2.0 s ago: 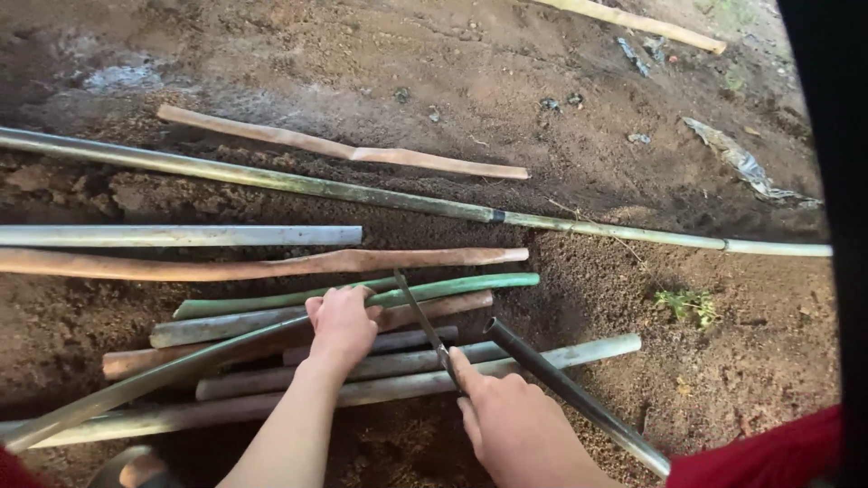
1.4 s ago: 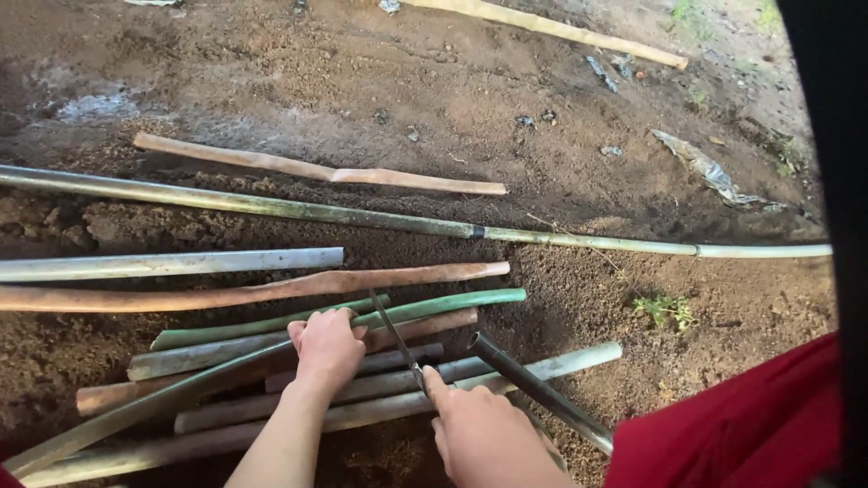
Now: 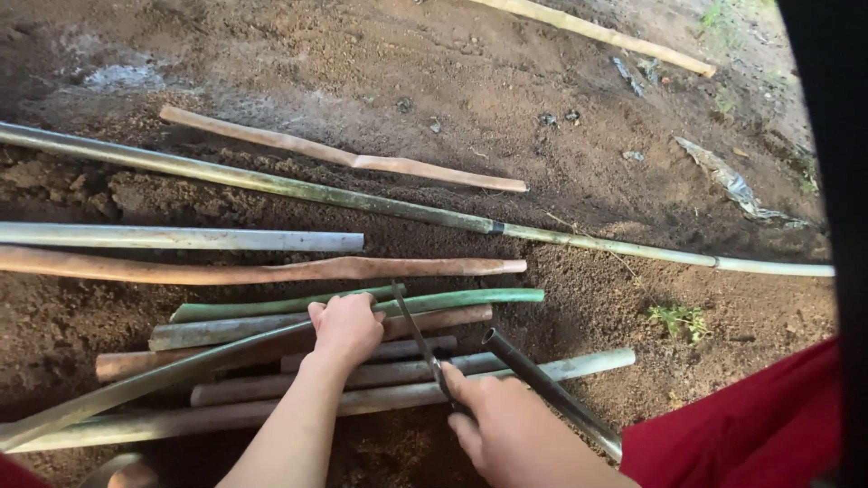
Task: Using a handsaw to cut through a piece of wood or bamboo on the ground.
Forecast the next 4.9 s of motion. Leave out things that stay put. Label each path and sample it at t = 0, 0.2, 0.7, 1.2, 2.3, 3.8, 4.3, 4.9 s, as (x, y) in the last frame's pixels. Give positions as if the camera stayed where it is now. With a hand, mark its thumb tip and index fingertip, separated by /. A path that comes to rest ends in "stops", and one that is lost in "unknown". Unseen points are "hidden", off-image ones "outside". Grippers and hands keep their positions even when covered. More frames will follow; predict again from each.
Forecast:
right hand: (462, 428)/(437, 386) (465, 432)/(448, 375) (463, 427)/(443, 396) (466, 411)/(452, 372) (467, 424)/(446, 381) (464, 417)/(440, 380) (451, 405)/(435, 390) (455, 414)/(434, 364)

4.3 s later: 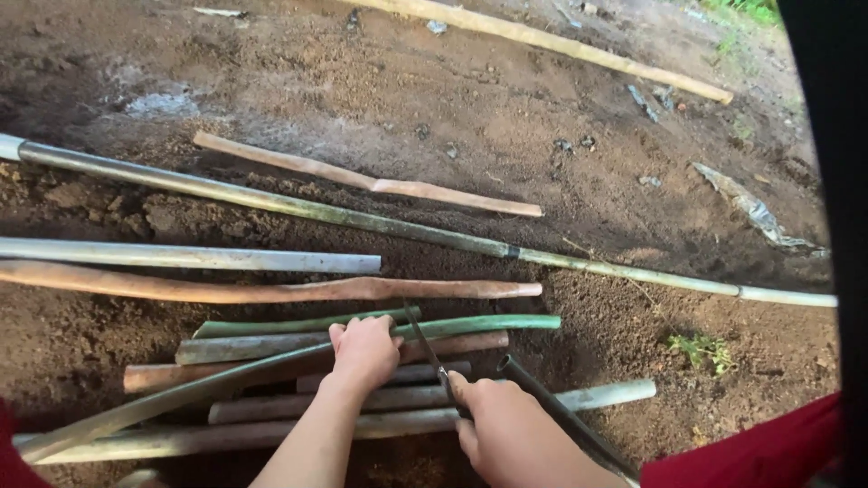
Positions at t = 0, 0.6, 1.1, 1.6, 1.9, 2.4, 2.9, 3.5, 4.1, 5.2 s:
small handsaw with black handle: (435, 363) (437, 365) (441, 378) (447, 391) (453, 377) (443, 331) (439, 314) (528, 303) (564, 376) (584, 369)
long curved green pole: (287, 359) (288, 356) (291, 357) (291, 356) (288, 349) (256, 290) (269, 305) (261, 325) (273, 325) (251, 294)
dark metal pipe: (580, 431) (580, 431) (580, 431) (580, 431) (580, 431) (580, 431) (580, 431) (580, 431) (577, 417) (581, 394)
left hand: (396, 342)/(387, 340) (399, 337)/(391, 335) (395, 337)/(391, 341) (399, 335)/(392, 339) (394, 325)/(385, 327) (343, 264)/(334, 260) (350, 283)/(344, 279) (364, 295)/(354, 293) (367, 298)/(356, 293) (355, 260)/(348, 253)
right hand: (465, 426)/(449, 410) (469, 435)/(448, 384) (470, 454)/(468, 382) (472, 472)/(482, 441) (494, 451)/(498, 437) (462, 404)/(454, 399) (453, 383)/(438, 391) (497, 367)/(492, 365) (532, 406)/(540, 410) (530, 358)/(526, 369)

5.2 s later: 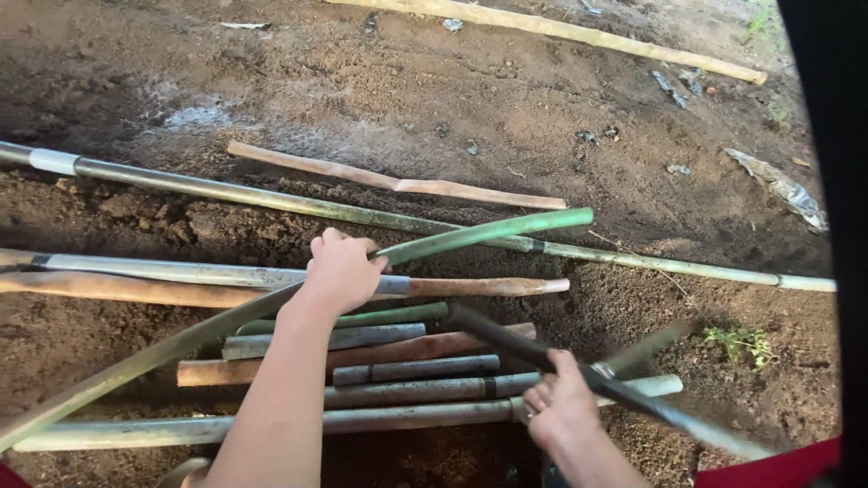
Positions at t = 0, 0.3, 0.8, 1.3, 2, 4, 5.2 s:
small handsaw with black handle: (613, 365) (538, 324) (543, 348) (484, 305) (470, 389) hidden hidden
long curved green pole: (285, 296) (301, 287) (344, 333) (334, 362) (326, 376) (343, 375) (351, 374)
dark metal pipe: (610, 389) (566, 319) (526, 357) (477, 357) stops
left hand: (381, 260)/(374, 254) (383, 257)/(384, 259) (436, 311)/(430, 312) (424, 348)/(416, 340) (421, 353)/(410, 344) (430, 375)/(410, 353) (433, 377)/(411, 356)
right hand: (556, 354)/(553, 365) (481, 344)/(498, 367) (503, 362)/(500, 371) (502, 365)/(509, 340) (501, 451)/(509, 420) unknown

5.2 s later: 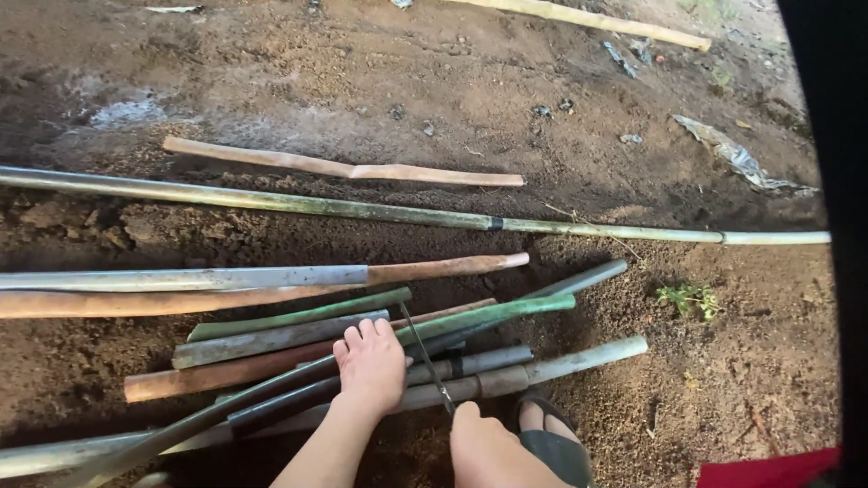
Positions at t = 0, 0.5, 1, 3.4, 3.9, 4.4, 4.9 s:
small handsaw with black handle: hidden (434, 369) (436, 349) (353, 272) (318, 283) (419, 244) (425, 316)
long curved green pole: (312, 370) (310, 372) (317, 368) (344, 345) (344, 345) (382, 339) (334, 336)

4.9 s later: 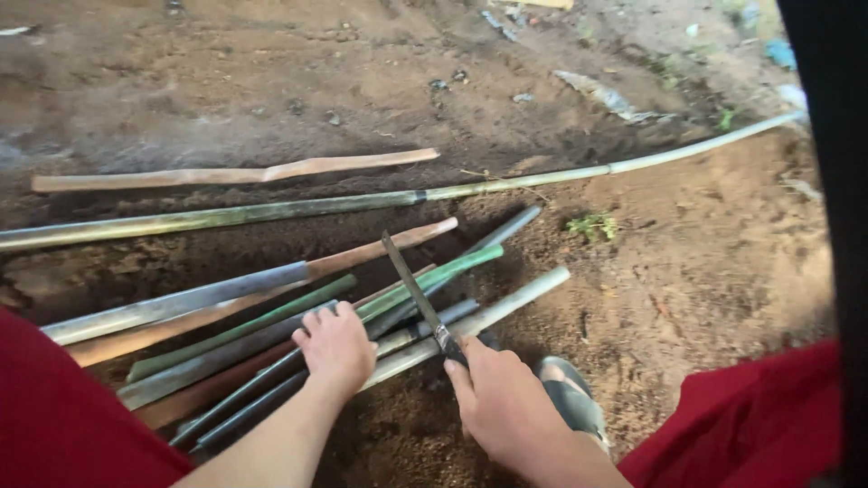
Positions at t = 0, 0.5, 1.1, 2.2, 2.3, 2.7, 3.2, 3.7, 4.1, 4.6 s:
small handsaw with black handle: (429, 314) (408, 312) (370, 293) (448, 361) (450, 366) (455, 372) (455, 377) (449, 362) (454, 378) (450, 380)
long curved green pole: (332, 335) (356, 328) (362, 309) (343, 355) (340, 353) (341, 362) stops
left hand: (368, 344)/(342, 322) (378, 349)/(353, 328) (401, 295)/(399, 287) (398, 352)/(392, 330) (390, 355)/(390, 333) (398, 361)/(400, 340) (398, 362)/(399, 341) (392, 365)/(395, 336) stops
right hand: (455, 369)/(454, 373) (428, 372)/(429, 377) (390, 359)/(389, 366) (483, 420)/(493, 399) (486, 428)/(494, 405) (493, 446)/(499, 434) (486, 440)/(502, 437) (479, 437)/(481, 422) (477, 444)/(493, 445) (475, 446)/(491, 445)

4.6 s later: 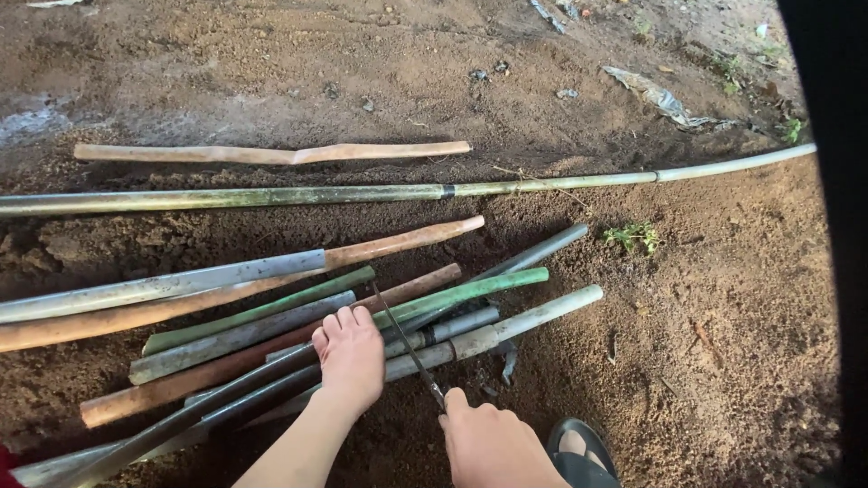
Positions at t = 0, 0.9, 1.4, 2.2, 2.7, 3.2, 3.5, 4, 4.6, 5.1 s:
small handsaw with black handle: (418, 363) (401, 336) (403, 342) (403, 326) (411, 336) (420, 356) (414, 327) (417, 339) (411, 345) (396, 322)
long curved green pole: (304, 358) (305, 360) (303, 355) (312, 353) (316, 355) (313, 356) (326, 357) (316, 358) stops
left hand: (360, 351)/(358, 325) (367, 355)/(361, 324) (368, 351)/(362, 321) (374, 353)/(367, 318) (381, 351)/(374, 323) (379, 345)/(372, 324) (388, 353)/(380, 326) (382, 349)/(376, 325) (372, 357)/(366, 322) (375, 351)/(369, 321)
right hand: (447, 424)/(464, 422) (423, 391)/(434, 392) (426, 400)/(441, 398) (434, 391)/(439, 387) (443, 402)/(445, 396) (443, 413)/(457, 412) (444, 397)/(450, 394) (437, 402)/(450, 400) (432, 407)/(447, 402) (424, 387)/(435, 389)

